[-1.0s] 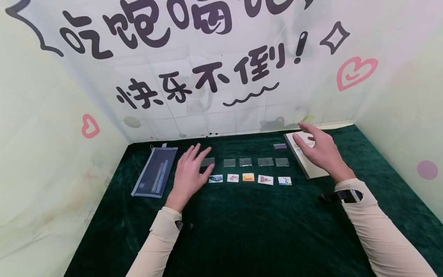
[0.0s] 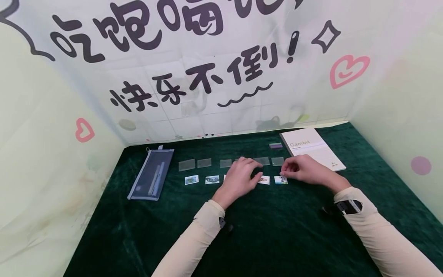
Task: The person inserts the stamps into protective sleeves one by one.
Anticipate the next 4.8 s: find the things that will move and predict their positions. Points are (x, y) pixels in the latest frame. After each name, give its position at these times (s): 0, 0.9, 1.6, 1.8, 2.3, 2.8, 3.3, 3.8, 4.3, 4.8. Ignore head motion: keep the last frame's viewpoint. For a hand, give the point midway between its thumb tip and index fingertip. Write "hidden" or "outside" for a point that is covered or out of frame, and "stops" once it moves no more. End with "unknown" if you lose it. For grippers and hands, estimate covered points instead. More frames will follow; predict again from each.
white and blue stamp: (280, 180) (282, 180) (280, 175) (280, 173) (274, 169) (259, 169) stops
clear plastic sleeve: (278, 162) (279, 160) (278, 161) (278, 158) (260, 159) (245, 169) (246, 176) stops
left hand: (264, 171) (276, 159) (277, 160) (278, 158) (258, 158) (241, 168) (245, 174) stops
right hand: (283, 175) (286, 179) (283, 174) (283, 172) (279, 167) (264, 169) (263, 172) stops

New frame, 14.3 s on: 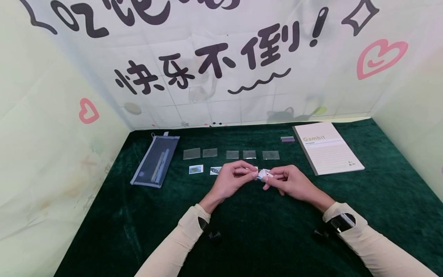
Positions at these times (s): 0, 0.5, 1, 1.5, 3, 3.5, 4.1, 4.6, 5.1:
white and blue stamp: (264, 175) (263, 175) (262, 173) (260, 174) (261, 176) (263, 172) (279, 169) (292, 168) (291, 169)
clear plastic sleeve: (256, 174) (257, 174) (257, 173) (257, 174) (260, 176) (263, 172) (279, 169) (292, 168) (291, 170)
left hand: (257, 172) (258, 171) (257, 171) (258, 173) (260, 176) (258, 173) (259, 174) (272, 173) (271, 174)
right hand: (265, 179) (267, 174) (268, 176) (267, 176) (268, 178) (271, 173) (287, 169) (300, 170) (301, 170)

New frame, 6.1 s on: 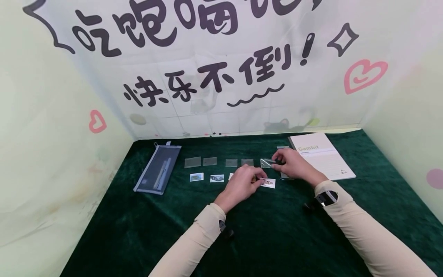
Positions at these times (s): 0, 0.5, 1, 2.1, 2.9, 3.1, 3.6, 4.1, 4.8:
white and red stamp: (268, 183) (267, 181) (258, 176) (240, 178) stops
clear plastic sleeve: (268, 163) (268, 161) (263, 159) (253, 187) (254, 191) (254, 191) (256, 191) (257, 187) (256, 186)
left hand: (267, 181) (266, 180) (257, 175) (238, 174) (238, 174) (239, 175) (240, 177) (241, 177) (238, 174)
right hand: (273, 163) (275, 162) (270, 162) (254, 183) (254, 186) (254, 187) (254, 186) stops

